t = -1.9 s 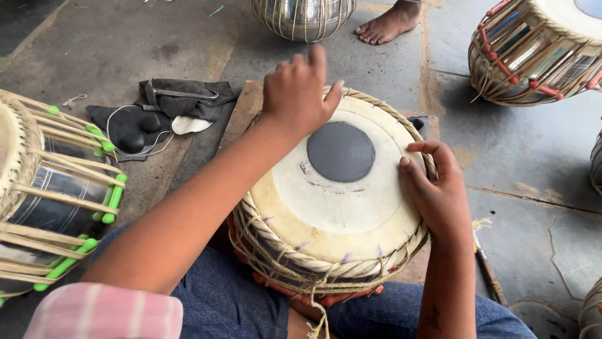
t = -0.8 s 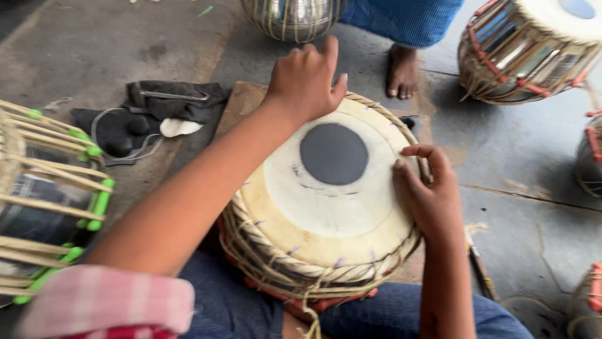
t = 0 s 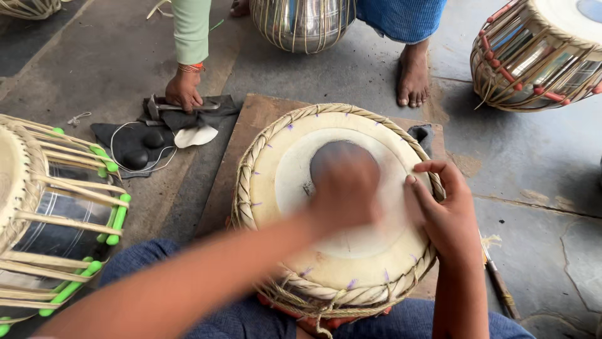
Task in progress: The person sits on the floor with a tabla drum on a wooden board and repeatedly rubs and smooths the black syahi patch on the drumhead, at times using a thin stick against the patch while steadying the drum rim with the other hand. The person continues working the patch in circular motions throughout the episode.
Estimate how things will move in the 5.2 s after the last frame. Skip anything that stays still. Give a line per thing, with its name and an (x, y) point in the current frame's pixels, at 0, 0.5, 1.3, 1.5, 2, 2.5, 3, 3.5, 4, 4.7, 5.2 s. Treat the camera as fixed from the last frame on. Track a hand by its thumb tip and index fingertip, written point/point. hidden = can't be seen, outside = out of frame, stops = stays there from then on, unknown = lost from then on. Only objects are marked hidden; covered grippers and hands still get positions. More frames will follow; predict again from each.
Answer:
left hand: (376, 181)/(368, 155) (386, 173)/(381, 152) (373, 121)/(377, 86) (416, 225)/(420, 200) (370, 118)/(357, 105) (397, 213)/(390, 193) (355, 138)/(343, 123) (372, 158)/(361, 141) (373, 199)/(367, 181) (378, 203)/(370, 184) (351, 109)/(337, 95)

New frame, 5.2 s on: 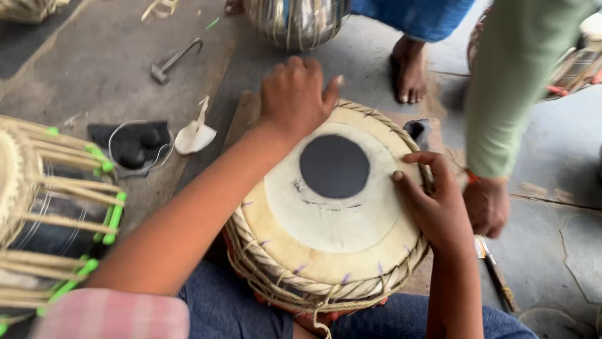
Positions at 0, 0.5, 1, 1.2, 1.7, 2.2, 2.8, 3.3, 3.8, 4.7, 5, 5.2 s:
smooth black polishing stone: hidden hidden hidden hidden hidden hidden hidden hidden (301, 232) (360, 175) (332, 236) (389, 164)
left hand: (339, 100)/(324, 85) (384, 221)/(379, 199) (366, 136)/(355, 119) (376, 180)/(368, 160) (366, 173)/(358, 154) (331, 98)/(312, 86) (431, 304)/(402, 235) (305, 168)/(296, 137) (282, 142)/(282, 116) (271, 145)/(277, 119) (273, 145)/(278, 121) (291, 142)/(282, 108)
right hand: (395, 173)/(405, 161) (393, 177)/(405, 166) (396, 167)/(407, 158) (397, 172)/(406, 162) (396, 170)/(408, 160) (397, 172)/(407, 163) (405, 177)/(407, 172) (344, 228)/(350, 219) (298, 206)/(313, 186) (333, 171)/(365, 167) (303, 231)/(323, 204) (349, 164)/(376, 164)

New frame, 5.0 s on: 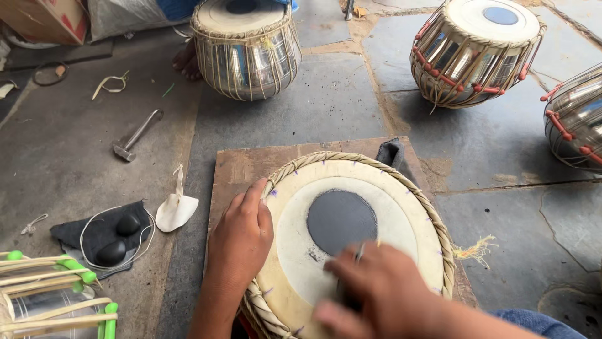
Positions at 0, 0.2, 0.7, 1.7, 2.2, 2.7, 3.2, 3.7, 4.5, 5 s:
smooth black polishing stone: (350, 293) (379, 201) hidden hidden hidden hidden hidden hidden hidden hidden
left hand: (261, 207)/(260, 181) (282, 204)/(265, 172) (376, 270)/(363, 258) (322, 173)/(313, 168) (362, 208)/(328, 156) (394, 273)/(372, 241) (363, 216)/(336, 196) (293, 151)/(271, 134) (325, 165)/(295, 120) (358, 214)/(338, 156)
right hand: (320, 296)/(332, 261) (342, 210)/(367, 203) (408, 196)/(419, 174) (376, 204)/(380, 180) (377, 206)/(382, 183) (379, 206)/(381, 183) (380, 200)/(383, 179) (380, 200)/(381, 165) (381, 200)/(378, 180) (379, 203)/(379, 181)

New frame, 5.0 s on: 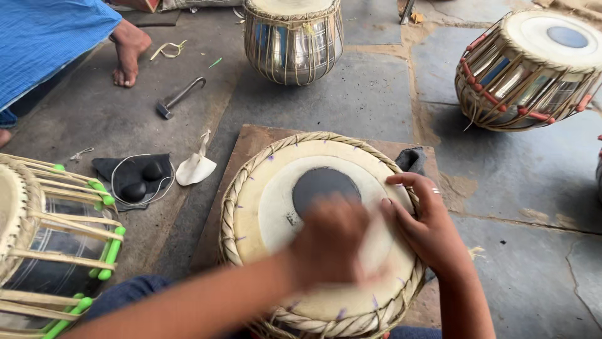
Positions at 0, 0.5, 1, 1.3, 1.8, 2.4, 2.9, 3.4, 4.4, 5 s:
left hand: (360, 210)/(352, 148) (370, 240)/(355, 212) (328, 151)/(310, 138) (367, 219)/(351, 207) (336, 135)/(307, 91) (385, 260)/(372, 220) (327, 140)/(300, 121) (324, 147)/(298, 128) (366, 230)/(357, 196) (334, 146)/(307, 104)
right hand: (384, 204)/(390, 183) (384, 205)/(391, 185) (386, 201)/(390, 186) (384, 204)/(391, 189) (389, 201)/(394, 188) (388, 202)/(392, 190) (393, 194)/(394, 185) (390, 193)/(393, 184) (377, 200)/(386, 187) (383, 200)/(389, 189)

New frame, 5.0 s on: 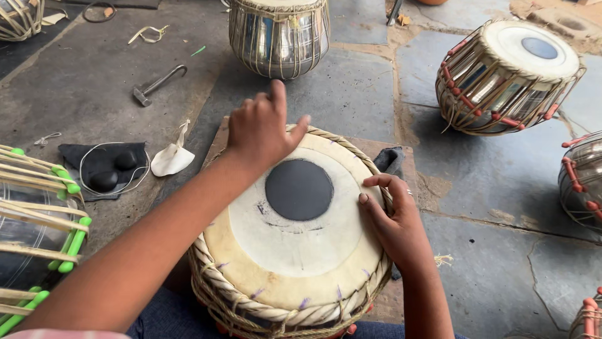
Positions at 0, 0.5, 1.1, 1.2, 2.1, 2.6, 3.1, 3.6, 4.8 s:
left hand: (315, 140)/(290, 97) (350, 237)/(332, 168) (332, 179)/(316, 139) (325, 169)/(300, 125) (349, 232)/(331, 209) (367, 251)/(343, 212) (347, 158)/(331, 92) (375, 205)/(376, 156) (378, 293)/(372, 228)
right hand: (361, 196)/(368, 186) (360, 200)/(369, 188) (363, 198)/(367, 186) (364, 197)/(369, 185) (357, 199)/(366, 187) (359, 200)/(369, 188) (360, 202)/(367, 190) (370, 202)/(382, 190) (380, 215)/(380, 209)

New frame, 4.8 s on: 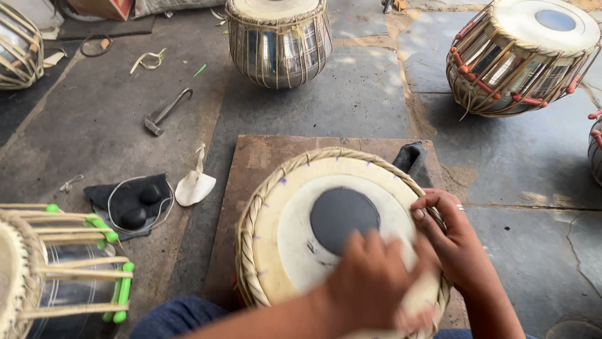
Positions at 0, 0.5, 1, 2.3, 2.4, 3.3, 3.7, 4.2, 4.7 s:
smooth black polishing stone: hidden (387, 287) hidden (403, 152) (330, 254) (371, 214) (351, 233) (322, 261) (351, 240)
left hand: (427, 300)/(411, 235) (355, 206)/(338, 164) (280, 178)/(296, 161) (300, 189)/(291, 161) (299, 191)/(292, 163) (302, 189)/(292, 161) (304, 194)/(295, 162) stops
right hand: (415, 218)/(413, 212) (387, 281)/(375, 267) (339, 178)/(354, 176) (362, 167)/(384, 147) (322, 249)/(334, 214) (344, 217)/(366, 208) (343, 196)/(370, 186) (310, 254)/(323, 207) (324, 246)/(343, 226)

